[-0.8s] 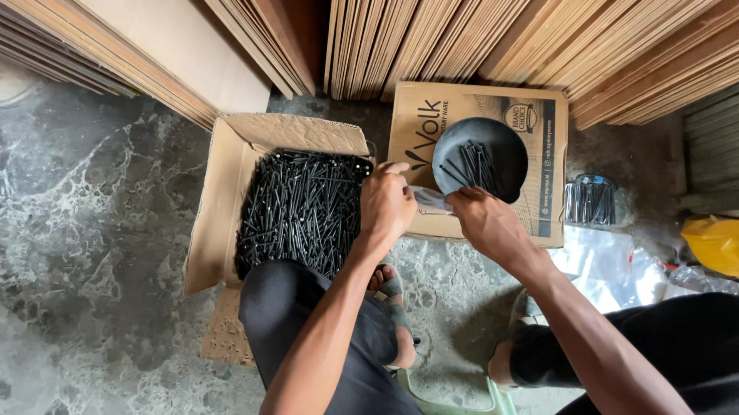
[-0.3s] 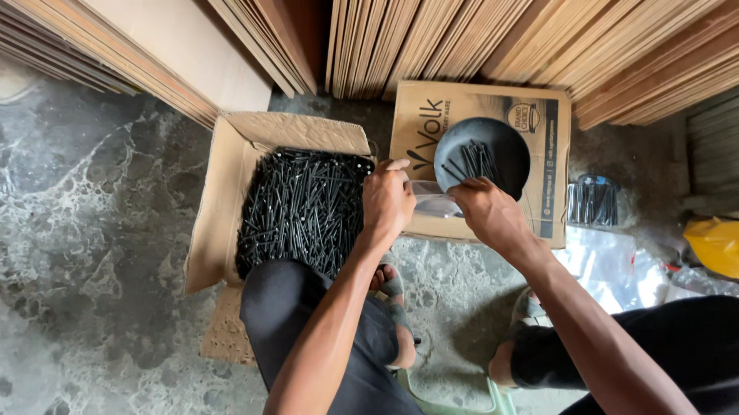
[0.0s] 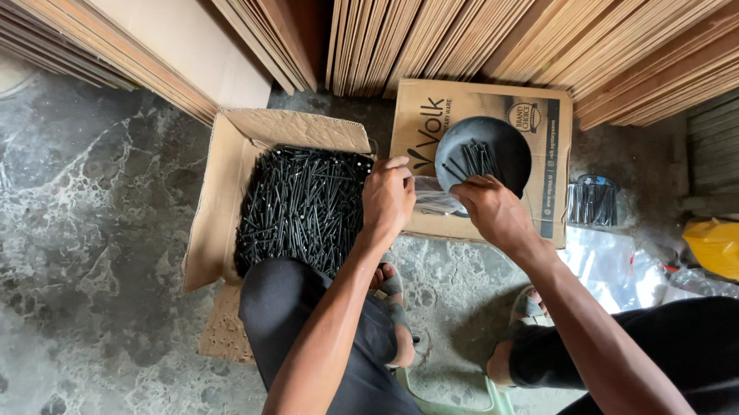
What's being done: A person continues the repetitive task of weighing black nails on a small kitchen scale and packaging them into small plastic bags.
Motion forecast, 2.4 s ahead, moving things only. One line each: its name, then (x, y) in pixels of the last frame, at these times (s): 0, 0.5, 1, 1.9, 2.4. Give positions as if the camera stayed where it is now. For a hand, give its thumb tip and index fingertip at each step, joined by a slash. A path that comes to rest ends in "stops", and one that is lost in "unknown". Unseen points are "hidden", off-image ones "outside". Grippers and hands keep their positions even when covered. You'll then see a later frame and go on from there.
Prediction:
right hand: (459, 194)/(453, 195) (433, 185)/(438, 183) (441, 224)/(452, 217) (447, 211)/(446, 211) (452, 216)/(445, 215)

